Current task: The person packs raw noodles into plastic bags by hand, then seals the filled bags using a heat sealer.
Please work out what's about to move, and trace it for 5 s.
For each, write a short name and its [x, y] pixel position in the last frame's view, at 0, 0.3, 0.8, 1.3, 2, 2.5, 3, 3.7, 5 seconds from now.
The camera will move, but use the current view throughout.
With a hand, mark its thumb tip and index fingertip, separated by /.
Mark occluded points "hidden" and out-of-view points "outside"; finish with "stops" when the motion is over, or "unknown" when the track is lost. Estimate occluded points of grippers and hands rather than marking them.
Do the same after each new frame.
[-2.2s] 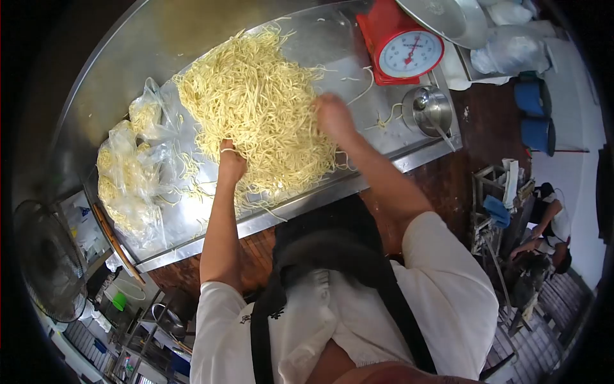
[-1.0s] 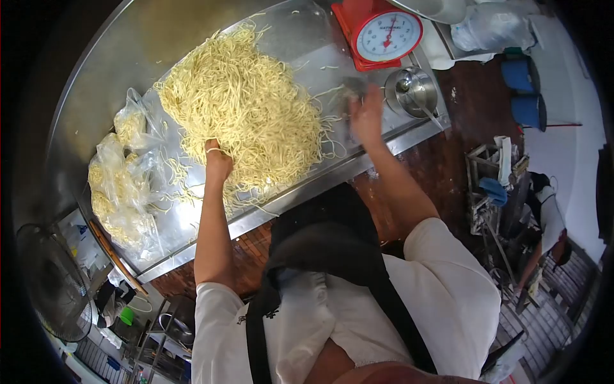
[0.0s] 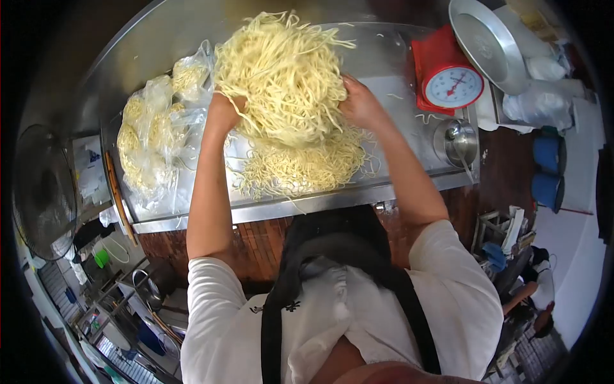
pile of yellow noodles: [286, 96] [288, 108] [281, 108] [291, 108] [286, 108] [296, 113] [297, 116] [295, 113] [304, 121]
left hand: [245, 102]/[239, 91] [290, 112]/[281, 94] [254, 110]/[240, 90] [262, 129]/[243, 89] [251, 154]/[234, 127] [261, 121]/[257, 115] [259, 56]/[261, 51] [261, 102]/[255, 77] [282, 111]/[279, 98]
right hand: [339, 103]/[329, 77] [313, 113]/[308, 99] [335, 127]/[330, 95] [322, 124]/[308, 97] [346, 139]/[334, 117] [320, 91]/[316, 87] [274, 38]/[268, 45] [339, 107]/[327, 80] [312, 86]/[303, 76]

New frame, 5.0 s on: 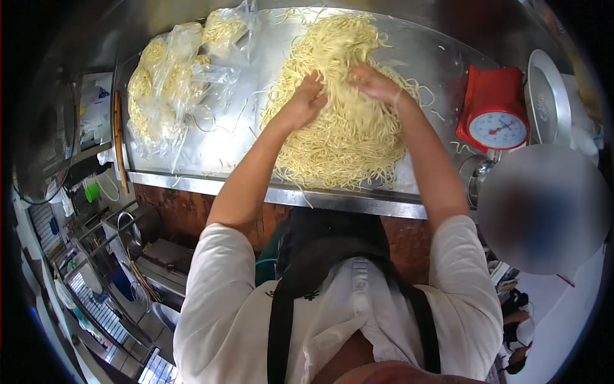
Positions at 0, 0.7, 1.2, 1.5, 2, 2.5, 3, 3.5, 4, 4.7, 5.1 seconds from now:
pile of yellow noodles: [338, 110] [336, 110] [342, 97] [332, 114] [347, 100] [347, 100] [347, 100] [347, 100] [326, 106] [305, 164] [335, 103]
clear plastic bag for noodles: hidden hidden hidden hidden hidden [593, 204] [549, 235] [250, 159] [176, 142] [287, 56] [243, 104]
left hand: [321, 96]/[320, 80] [222, 143]/[221, 140] [302, 126]/[299, 116] [279, 122]/[282, 91] [329, 187]/[323, 186] [340, 183]/[336, 171] [429, 191]/[440, 171] [201, 133]/[204, 120] [138, 149]/[134, 135] [221, 123]/[220, 115] [246, 139]/[246, 139]
right hand: [360, 78]/[353, 64] [420, 170]/[431, 163] [321, 148]/[332, 147] [347, 128]/[358, 129] [548, 207]/[557, 203] unknown

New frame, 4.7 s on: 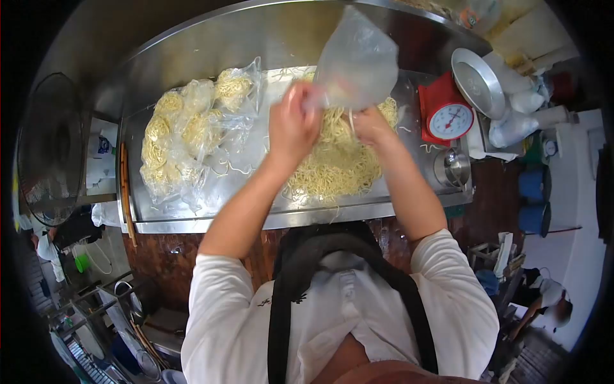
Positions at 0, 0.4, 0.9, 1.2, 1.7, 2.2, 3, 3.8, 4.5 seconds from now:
pile of yellow noodles: [338, 149] [336, 126] [336, 126] [336, 126] [336, 126] [336, 131] stops
clear plastic bag for noodles: [353, 67] [270, 137] [285, 153] [290, 161] [272, 181] [255, 180] [265, 184] [257, 151] [493, 76]
left hand: [324, 93]/[315, 96] [274, 161]/[273, 163] [310, 167]/[308, 165] [304, 154]/[303, 141] [275, 168]/[270, 154] [255, 167]/[251, 151] [262, 165]/[261, 152] [226, 153]/[233, 159] [497, 27]/[490, 27]
right hand: [325, 104]/[323, 76] [301, 161]/[292, 149] [279, 136]/[277, 142] [324, 154]/[315, 146] [333, 122]/[326, 115] [368, 117]/[371, 113] [370, 68]/[371, 69] [269, 129]/[261, 120] unknown

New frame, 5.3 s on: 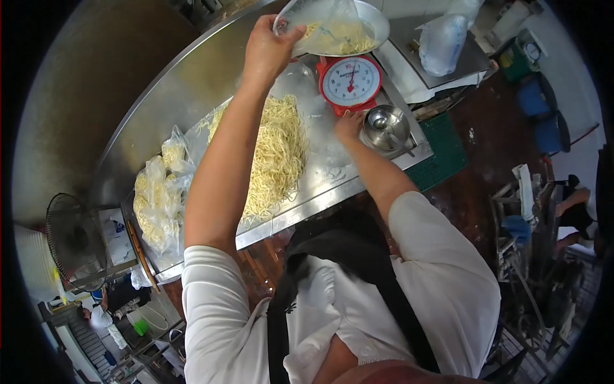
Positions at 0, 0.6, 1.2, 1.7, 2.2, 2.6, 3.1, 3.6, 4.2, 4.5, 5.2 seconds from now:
clear plastic bag for noodles: [331, 29] [333, 28] [272, 53] [132, 145] [150, 170] stops
clear plastic bag with label: hidden hidden hidden hidden hidden hidden [447, 32] [432, 6] [204, 184] [194, 197] [184, 214]
left hand: [303, 27]/[284, 24] [309, 0]/[298, 2] [153, 32]/[166, 32] [94, 162]/[99, 160] [232, 177]/[233, 168] [278, 152]/[279, 144] [269, 170]/[269, 164] [267, 116]/[293, 116] [176, 209]/[175, 207] [190, 236]/[188, 235] [186, 236]/[170, 214]
right hand: [337, 119]/[349, 110] [299, 148]/[298, 142] [309, 171]/[306, 164] [264, 182]/[263, 175] [389, 98]/[392, 89] [455, 24]/[459, 8] [461, 0]/outside [397, 89]/[402, 82] [224, 186]/[206, 163] [201, 192]/[207, 155] [186, 199]/[181, 185]

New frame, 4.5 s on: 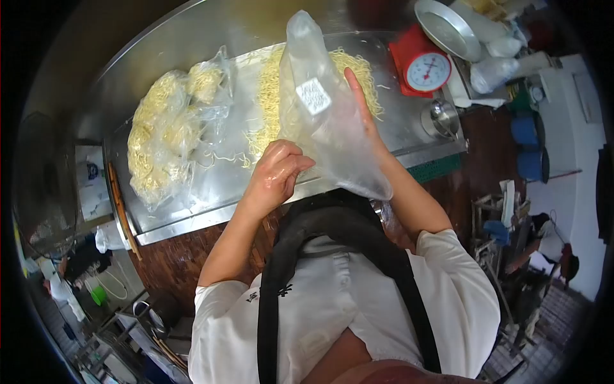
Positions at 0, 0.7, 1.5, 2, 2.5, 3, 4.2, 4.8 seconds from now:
clear plastic bag with label: [326, 115] [306, 133] [360, 123] [479, 148] [529, 157] [500, 69] [492, 71] hidden
left hand: [299, 168]/[310, 164] [312, 165]/[305, 124] [334, 151]/[337, 112] [471, 157]/[480, 157] [524, 123]/[520, 120] [486, 59]/[486, 58] [498, 85]/[488, 73] [534, 60]/[530, 55]
right hand: [335, 113]/[345, 76] [306, 116]/[294, 96] [356, 121]/[346, 103] [467, 179]/[463, 168] [537, 149]/[536, 145] [513, 70]/[510, 65] [517, 70]/[513, 60] [520, 48]/[520, 43]

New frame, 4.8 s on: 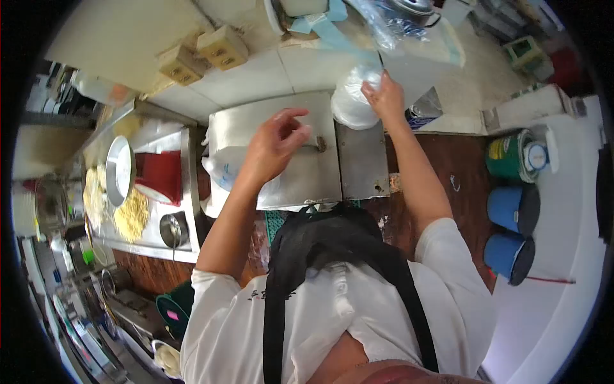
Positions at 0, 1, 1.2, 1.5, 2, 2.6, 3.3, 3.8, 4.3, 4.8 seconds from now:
bundle of blue-printed plastic bags: [226, 169] [236, 178] [193, 166] [210, 137] [207, 120] stops
bundle of plain whitish plastic bags: [358, 97] [294, 172] [270, 173] [260, 168] [267, 165] stops
light blue strip of labels: [331, 34] [331, 34] [331, 34] [331, 34] [318, 29] [316, 49] [297, 104] [274, 104] [261, 113] [239, 107]
small white label sticker: hidden hidden hidden hidden hidden hidden hidden hidden [259, 116] [277, 102]
left hand: [306, 131]/[304, 116] [209, 179]/[197, 169] [166, 156]/[156, 149] [204, 111]/[195, 105] [288, 12]/outside [312, 32]/[300, 18] [293, 90]/[293, 85] [266, 113]/[262, 97] [254, 123]/[251, 108] [209, 110]/[209, 102]
right hand: [363, 83]/[377, 69] [283, 176]/[280, 154] [260, 189]/[255, 168] [243, 176]/[237, 146] [317, 31]/[328, 30] [316, 70]/[317, 72] [305, 93]/[302, 77] [285, 104]/[291, 101] [266, 118]/[272, 111] [287, 108]/[292, 105]

